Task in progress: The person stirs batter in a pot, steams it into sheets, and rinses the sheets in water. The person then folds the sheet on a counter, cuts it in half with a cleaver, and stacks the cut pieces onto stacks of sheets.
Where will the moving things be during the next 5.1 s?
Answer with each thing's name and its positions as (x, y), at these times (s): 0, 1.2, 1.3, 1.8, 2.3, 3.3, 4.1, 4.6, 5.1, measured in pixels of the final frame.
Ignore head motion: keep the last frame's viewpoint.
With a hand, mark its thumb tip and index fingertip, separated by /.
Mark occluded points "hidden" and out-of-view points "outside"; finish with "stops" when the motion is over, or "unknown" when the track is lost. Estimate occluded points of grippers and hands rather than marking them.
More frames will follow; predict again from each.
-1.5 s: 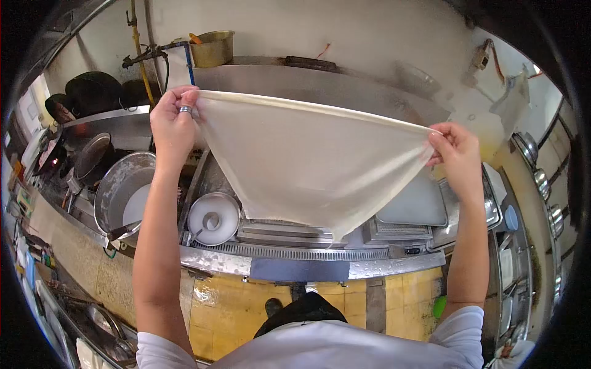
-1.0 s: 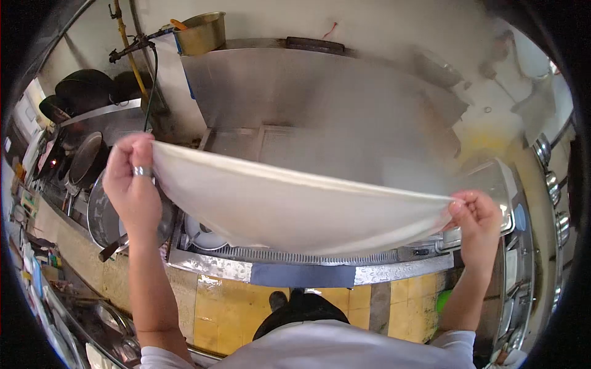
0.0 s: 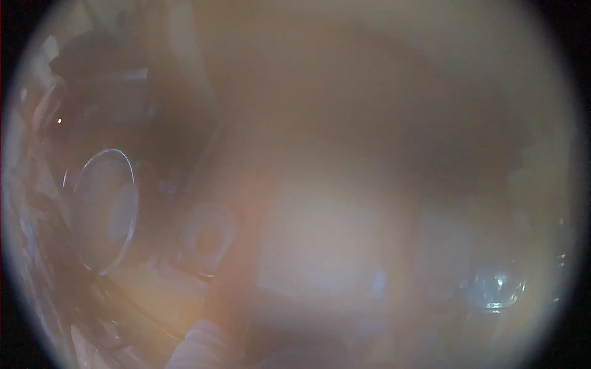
white steaming cloth: (323, 242) (319, 228) (319, 230) (328, 222) (329, 225) (326, 225) (325, 227) (325, 232) (297, 249)
left hand: (268, 186)/(261, 173) (280, 161)/(278, 149) (282, 163)/(281, 149) (287, 159)/(290, 137) (267, 272)/(270, 263) (300, 290)/(303, 280) (249, 279)/(248, 269) (301, 329)/(301, 319) (250, 348)/(245, 337)
right hand: (360, 201)/(364, 198) (318, 182)/(320, 183) (301, 173)/(301, 173) (263, 244)/(263, 243) (309, 277)/(308, 272) (374, 249)/(389, 228) (280, 265)/(283, 266) (370, 296)/(367, 291) (271, 342)/(276, 332)

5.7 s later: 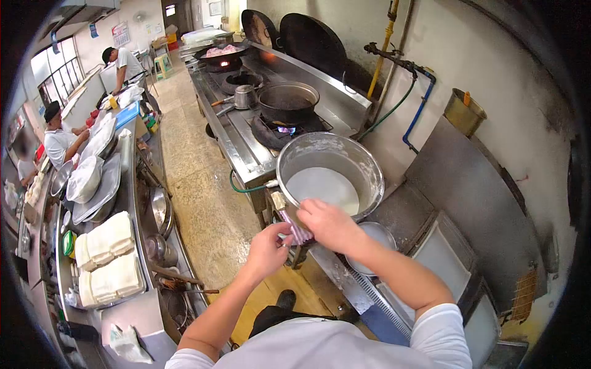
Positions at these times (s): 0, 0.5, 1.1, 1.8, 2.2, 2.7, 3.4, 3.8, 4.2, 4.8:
long ladle with wooden handle: (309, 207) (357, 198) (335, 209) (352, 211) (357, 200) (352, 212) (359, 203) (378, 219) (367, 182) (332, 154)
left hand: (291, 238)/(290, 228) (312, 215)/(307, 206) (311, 213)/(308, 206) (309, 214)/(308, 205) (311, 213)/(309, 206) (312, 214)/(309, 208) (322, 215)/(318, 206) (393, 234)/(400, 230) (378, 182)/(388, 181) (340, 145)/(343, 140)
right hand: (315, 221)/(301, 209) (374, 215)/(376, 217) (357, 226)/(357, 222) (375, 214)/(381, 216) (374, 224)/(375, 220) (363, 213)/(373, 222) (384, 242)/(382, 232) (431, 247)/(410, 236) (363, 249)/(357, 250) (357, 235)/(353, 232)

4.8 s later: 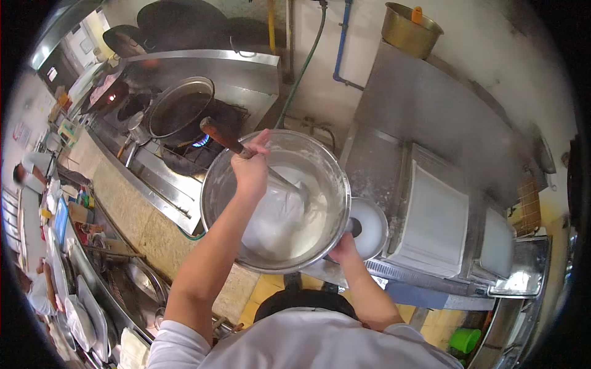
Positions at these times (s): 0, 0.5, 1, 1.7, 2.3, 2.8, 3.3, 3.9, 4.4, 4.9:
long ladle with wooden handle: (260, 166) (236, 182) (263, 212) (268, 176) (226, 197) (229, 217) (229, 224) (248, 241) stops
small metal measuring cup: (352, 228) (357, 224) (351, 218) (344, 236) (376, 168) (272, 180) (268, 197) (297, 198) (444, 222) (467, 227)
left hand: (264, 155)/(264, 150) (240, 167)/(236, 165) (275, 203)/(278, 199) (282, 174)/(284, 169) (218, 195)/(216, 190) (202, 222)/(198, 219) (200, 221)/(194, 220) (255, 279)/(245, 282) (384, 288)/(383, 282) (421, 279)/(420, 274)
right hand: (336, 225)/(330, 224) (344, 217)/(341, 219) (346, 221)/(348, 215) (360, 239)/(362, 237) (388, 194)/(385, 199) (289, 179)/(290, 179) (287, 199)/(288, 198) (329, 205)/(332, 210) (447, 236)/(448, 241) (459, 239)/(459, 242)

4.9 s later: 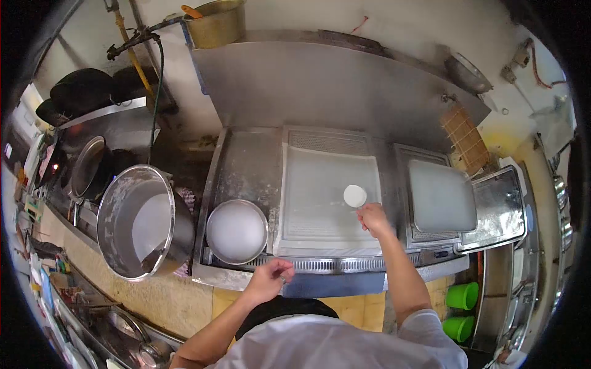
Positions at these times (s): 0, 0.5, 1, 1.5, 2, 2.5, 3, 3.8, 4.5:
small metal measuring cup: (355, 196) (352, 202) (355, 206) (356, 165) (375, 180) (365, 188) (242, 226) (229, 243) (229, 243)
left hand: (290, 273)/(291, 267) (283, 270)/(283, 266) (265, 272)/(270, 265) (285, 252)/(283, 242) (328, 197)/(307, 179) (289, 201)/(274, 189) (232, 259)/(230, 250) (245, 336)/(236, 330) outside
right hand: (358, 212)/(359, 216) (358, 217)/(358, 221) (361, 224)/(362, 223) (359, 191)/(361, 183) (375, 216)/(372, 197) (372, 224)/(368, 203) (260, 249)/(251, 243) (254, 323)/(245, 317) outside

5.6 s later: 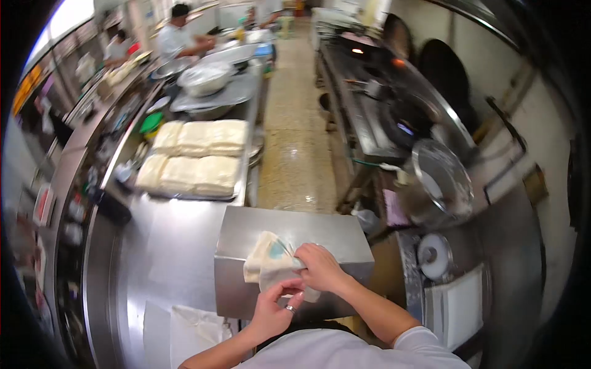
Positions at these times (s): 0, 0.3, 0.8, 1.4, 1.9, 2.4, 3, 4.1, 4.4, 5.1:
steel steamer lid: (291, 258) (395, 284) (460, 322) (471, 305) (466, 303) (460, 306) stops
small white towel with blue patch: (274, 263) (395, 289) (478, 316) (491, 298) (486, 295) stops
white steaming cloth: (199, 336) (199, 336) (199, 336) (199, 336) (199, 336) (199, 336) (199, 336) (199, 336) (200, 344) (264, 350)
left hand: (300, 295)/(300, 283) (413, 326)/(417, 316) (461, 332)/(465, 324) (456, 297)/(458, 292) (459, 289)/(461, 285) (468, 293)/(470, 289) (423, 339)/(425, 332) outside outside outside
right hand: (299, 270)/(299, 259) (412, 302)/(416, 292) (483, 325)/(486, 326) (496, 302)/(497, 307) (490, 298)/(492, 303) (487, 299)/(490, 301) (421, 339)/(427, 330) outside outside (320, 348)/(320, 349)

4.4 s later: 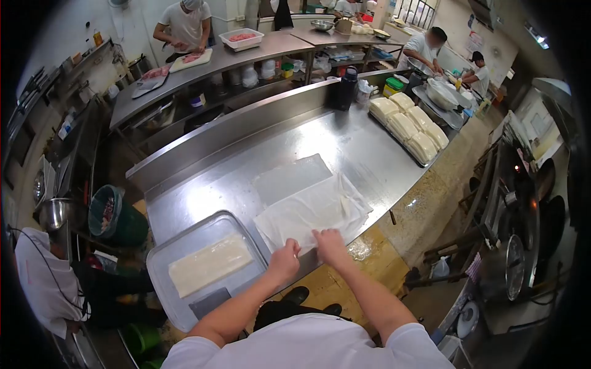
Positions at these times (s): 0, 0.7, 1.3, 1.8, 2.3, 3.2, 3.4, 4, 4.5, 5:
white steaming cloth: (312, 215) (346, 264) (368, 344) outside hidden outside outside outside hidden outside
left hand: (299, 251)/(295, 251) (360, 325)/(346, 322) (349, 340)/(350, 339) unknown
right hand: (321, 246)/(317, 234) (409, 282)/(407, 283) outside outside unknown

